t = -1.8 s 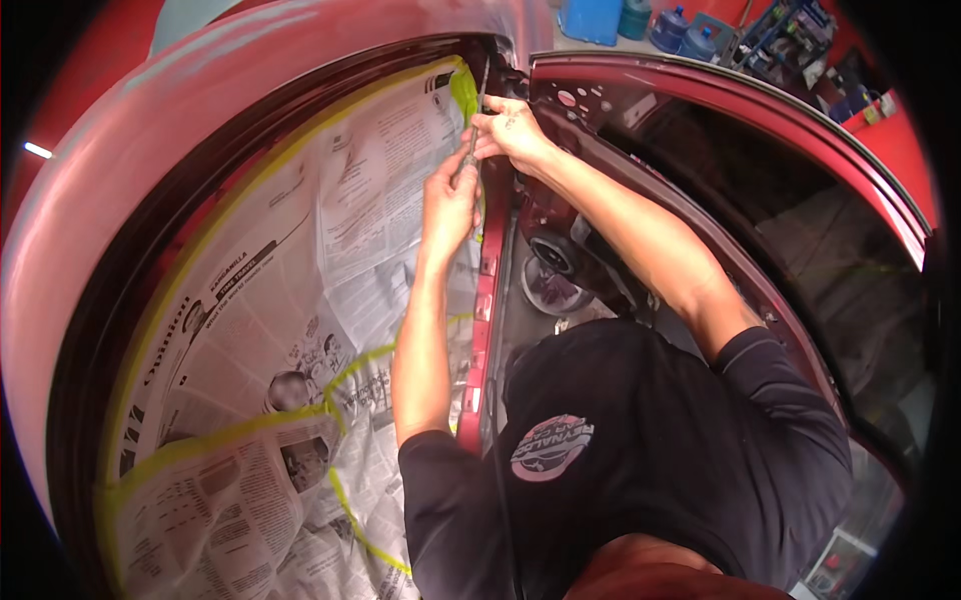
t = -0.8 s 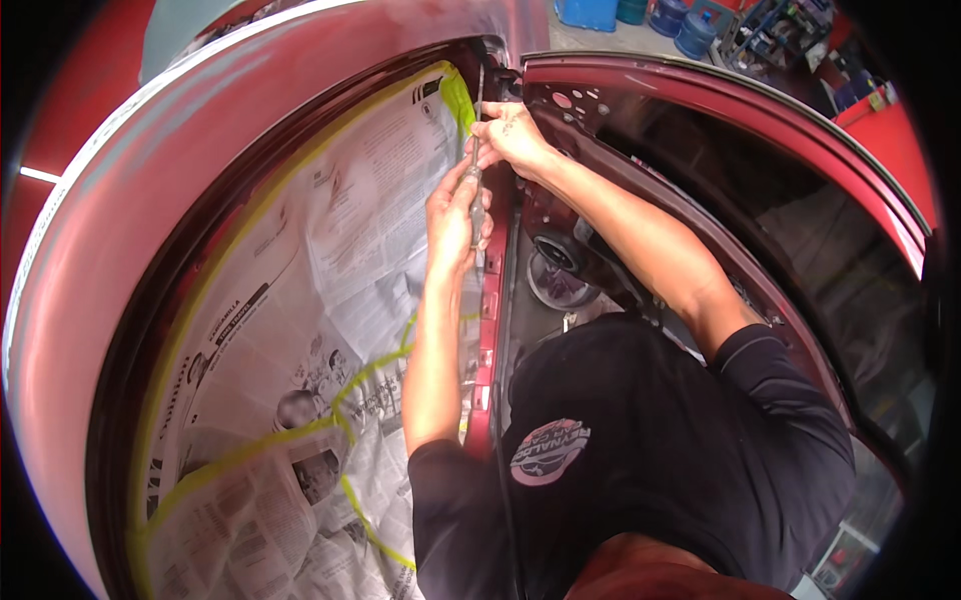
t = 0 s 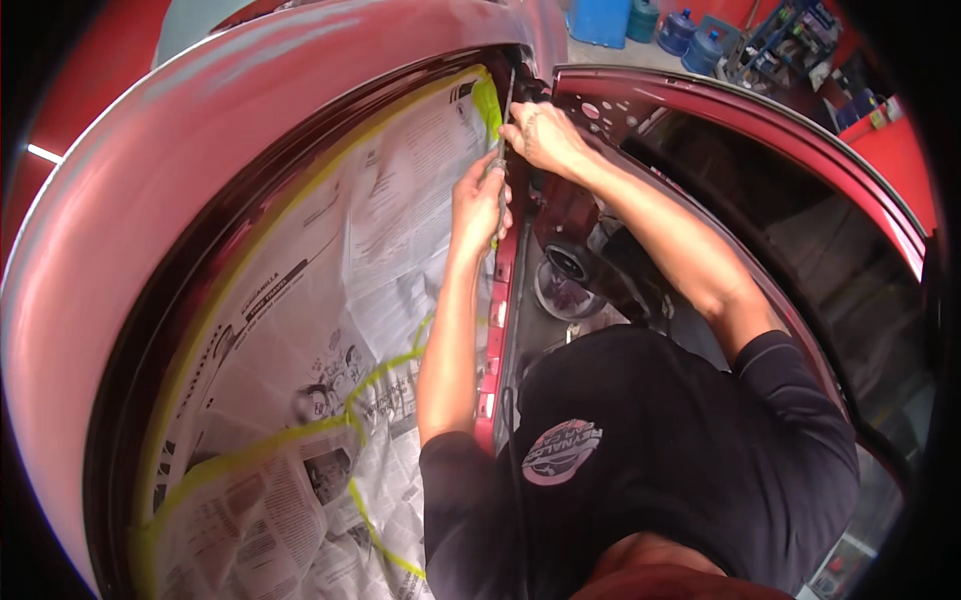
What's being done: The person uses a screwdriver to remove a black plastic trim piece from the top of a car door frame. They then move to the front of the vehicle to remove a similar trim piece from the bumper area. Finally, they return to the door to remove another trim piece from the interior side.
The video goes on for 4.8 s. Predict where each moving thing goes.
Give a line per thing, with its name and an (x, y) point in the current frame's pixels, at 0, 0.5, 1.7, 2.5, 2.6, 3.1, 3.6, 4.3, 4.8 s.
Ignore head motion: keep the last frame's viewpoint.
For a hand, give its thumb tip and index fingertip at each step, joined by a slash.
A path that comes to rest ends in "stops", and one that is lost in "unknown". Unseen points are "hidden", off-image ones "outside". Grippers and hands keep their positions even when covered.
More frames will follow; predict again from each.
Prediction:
long flat screwdriver: (502, 142) (496, 134) (497, 137) (498, 137) (502, 140) (520, 205) (502, 181) (512, 163) (512, 160)
black triangular plastic trim piece: hidden (514, 55) (542, 53) (521, 48) (523, 50) (538, 11) outside outside outside
left hand: (499, 171)/(497, 152) (493, 167)/(492, 148) (494, 162)/(499, 146) (498, 163)/(498, 143) (502, 168)/(501, 147) (516, 240)/(512, 217) (502, 219)/(496, 197) (513, 195)/(507, 171) (518, 196)/(505, 173)
right hand: (510, 124)/(518, 119) (505, 67)/(529, 48) (533, 62)/(542, 55) (513, 60)/(532, 53) (518, 59)/(534, 52) (544, 9)/(550, 13) outside outside outside

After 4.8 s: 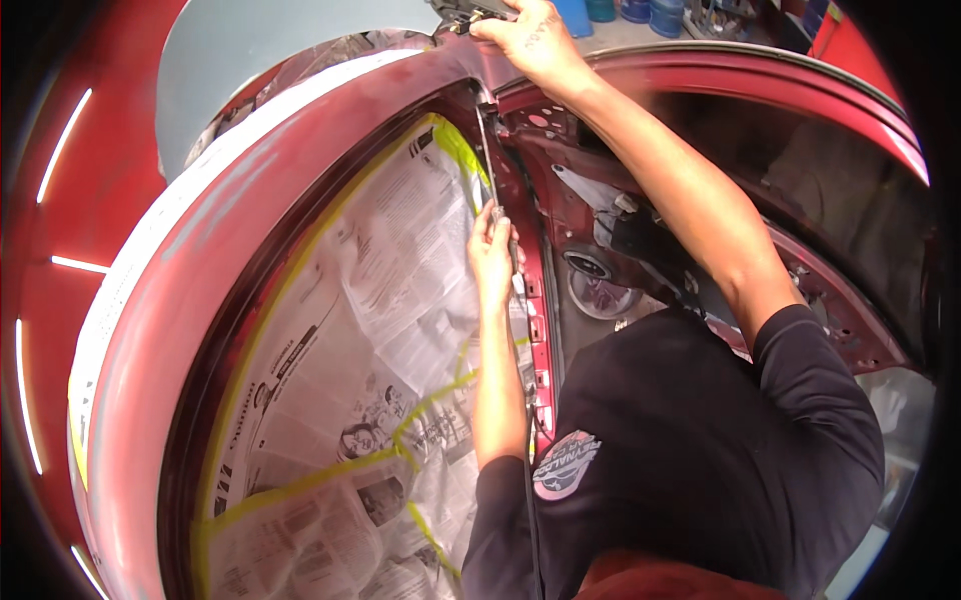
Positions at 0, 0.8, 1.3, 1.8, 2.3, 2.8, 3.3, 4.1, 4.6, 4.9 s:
long flat screwdriver: (493, 187) (488, 169) (486, 161) (480, 164) (504, 161) (498, 162) (503, 162) (509, 168) (517, 158) (502, 166)
black triangular plastic trim piece: (468, 12) (461, 24) (460, 22) (459, 32) (467, 37) (512, 0) hidden hidden hidden hidden
left hand: (505, 220)/(492, 201) (498, 195)/(486, 178) (495, 185)/(485, 170) (489, 190)/(479, 174) (519, 178)/(509, 165) (512, 179)/(502, 163) (517, 186)/(505, 173) (523, 189)/(512, 175) (534, 177)/(520, 167) (515, 187)/(505, 173)
right hand: (483, 22)/(469, 3) (478, 33)/(477, 10) (486, 12)/(484, 1) (484, 19)/(481, 9) outside/(485, 5) (449, 13)/(445, 9) (501, 87)/(471, 89) (505, 71)/(474, 80) stops

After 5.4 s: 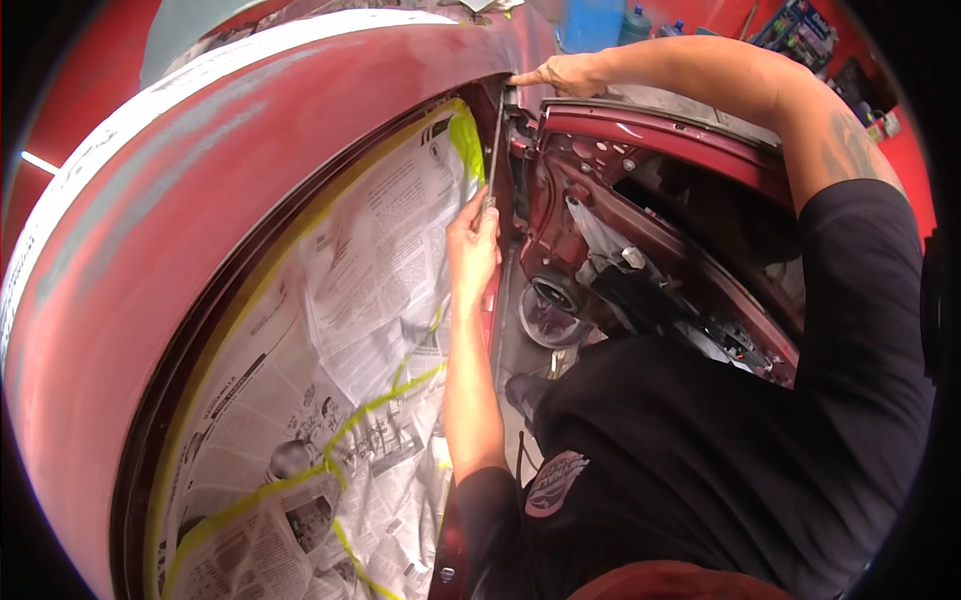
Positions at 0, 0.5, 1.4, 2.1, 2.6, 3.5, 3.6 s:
long flat screwdriver: (493, 183) (512, 183) (499, 177) (491, 182) (496, 182) (596, 259) (594, 265)
left hand: (495, 210)/(488, 189) (520, 211)/(510, 189) (503, 201)/(495, 182) (492, 207)/(488, 187) (497, 214)/(490, 193) (610, 317)/(600, 298) (611, 317)/(601, 298)
right hand: (563, 94)/(506, 77) (546, 96)/(506, 77) (550, 92)/(506, 79) (549, 112)/(509, 94) (525, 92)/(521, 84) unknown

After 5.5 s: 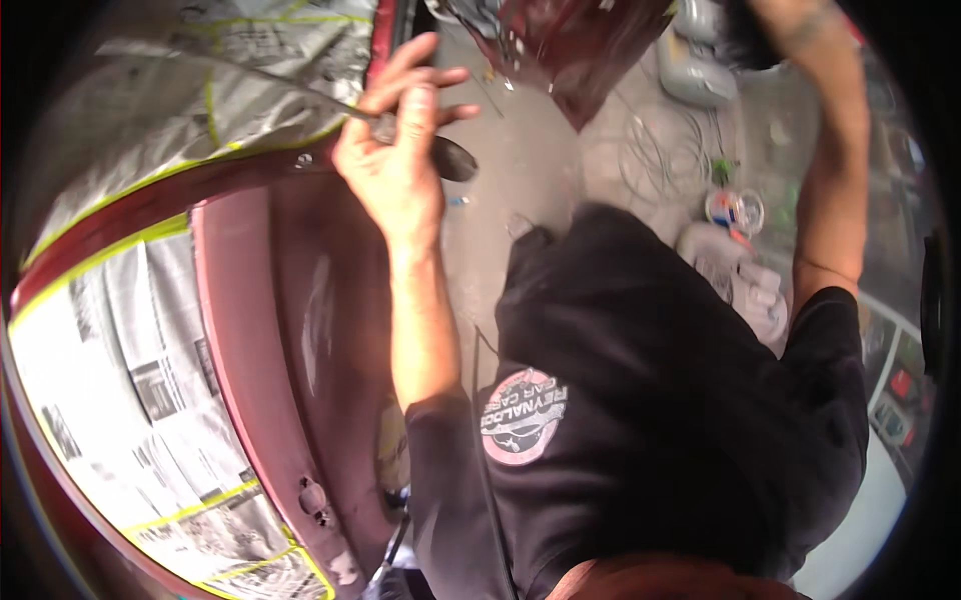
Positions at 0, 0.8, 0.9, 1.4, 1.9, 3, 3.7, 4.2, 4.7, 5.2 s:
long flat screwdriver: (323, 102) (185, 246) (184, 242) (291, 142) outside outside hidden hidden hidden hidden
black triangular plastic trim piece: (746, 37) (408, 127) (483, 123) (552, 123) (513, 9) outside hidden hidden hidden hidden
maroon car front door: (571, 37) (301, 94) (268, 20) (268, 20) (268, 20) (268, 20) (268, 20) (268, 20) (268, 20) hidden
left hand: (423, 83)/(429, 68) (191, 213)/(198, 211) (184, 210)/(193, 212) (336, 118)/(336, 118) (446, 1)/(449, 1) outside unknown
right hand: outside (320, 115)/(326, 112) (419, 95)/(417, 97) (526, 94)/(522, 104) outside outside unknown

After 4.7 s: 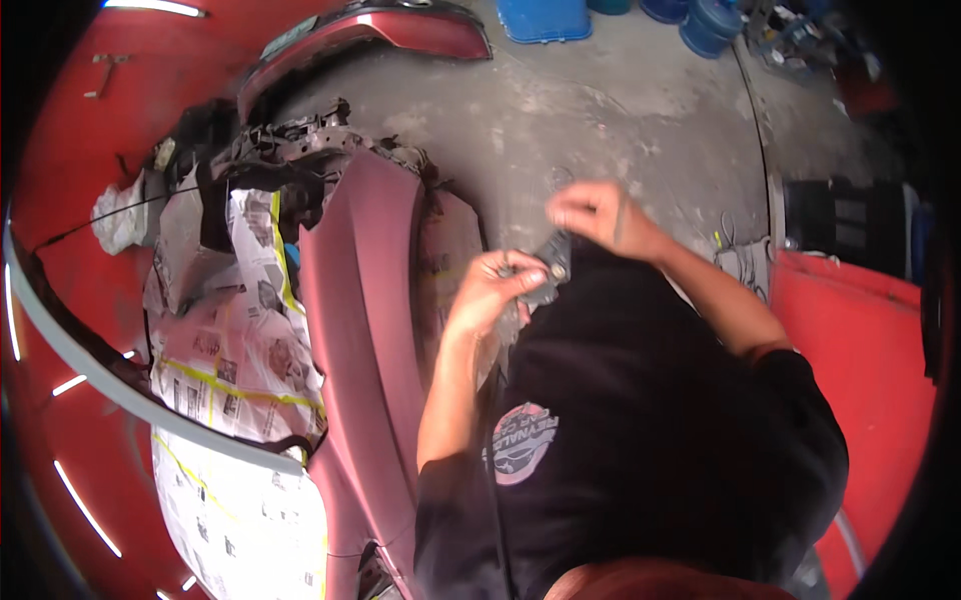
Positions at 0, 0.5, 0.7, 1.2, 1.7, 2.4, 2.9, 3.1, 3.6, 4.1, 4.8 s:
long flat screwdriver: (500, 271) (356, 89) (332, 69) (238, 67) (205, 78) (154, 125) (148, 150) (144, 160) (139, 174) (134, 187) (148, 188)
black triangular plastic trim piece: (547, 270) (396, 72) (361, 51) (260, 44) (215, 60) (163, 105) (155, 133) (151, 143) (144, 161) (138, 176) (152, 180)
left hand: (543, 273)/(543, 273) (382, 74)/(394, 75) (351, 55)/(366, 53) (257, 45)/(255, 49) (216, 59)/(216, 66) (164, 104)/(161, 112) (156, 132)/(156, 136) (152, 142)/(153, 146) (144, 159)/(146, 162) (137, 176)/(140, 176) (150, 181)/(153, 182)
right hand: (562, 218)/(557, 212) (394, 68)/(388, 67) (356, 46)/(351, 47) outside/(269, 10) (219, 47)/(218, 53) (169, 95)/(166, 98) (156, 125)/(157, 127) (152, 135)/(153, 136) (142, 154)/(145, 155) (136, 171)/(138, 171) (150, 141)/(151, 144)

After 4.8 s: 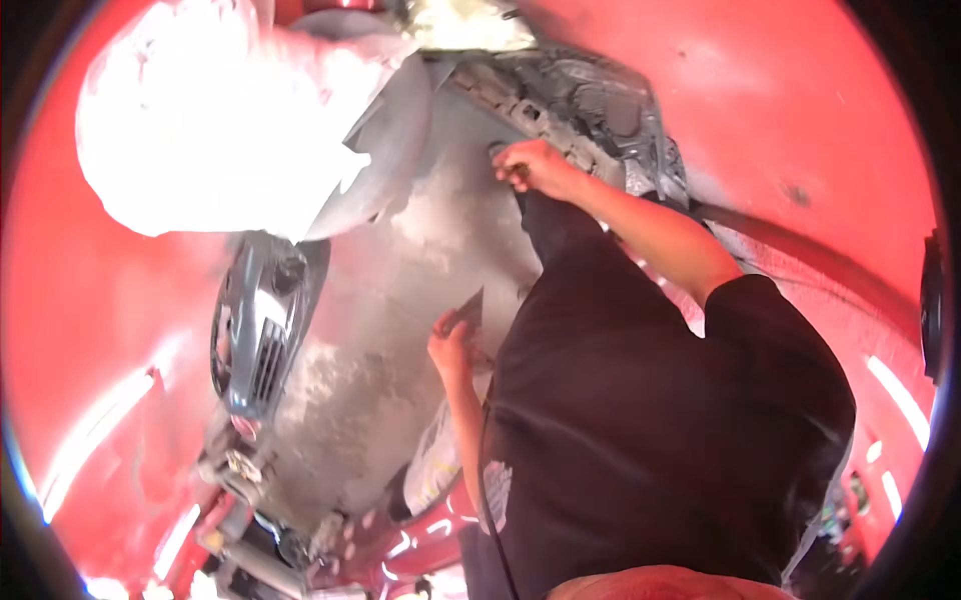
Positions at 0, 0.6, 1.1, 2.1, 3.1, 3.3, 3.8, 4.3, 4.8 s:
long flat screwdriver: (446, 330) hidden hidden (514, 332) (536, 330) (536, 331) (514, 306) (498, 296) (498, 298)
black triangular plastic trim piece: (467, 316) (499, 321) (515, 324) (546, 330) (562, 323) (562, 326) (541, 313) (520, 316) (519, 317)
left hand: (467, 324)/(457, 311) (510, 328)/(498, 321) (547, 355)/(548, 347) (533, 324)/(535, 321) (548, 320)/(557, 320) (548, 321)/(556, 321) (528, 305)/(534, 307) (518, 301)/(523, 306) (517, 304)/(523, 307)
right hand: (507, 161)/(499, 167) (470, 205)/(472, 211) (428, 324)/(435, 322) (590, 191)/(585, 196) (601, 179)/(606, 177) (586, 177)/(583, 175) (604, 170)/(597, 165) (578, 177)/(587, 168) (577, 177)/(586, 164)

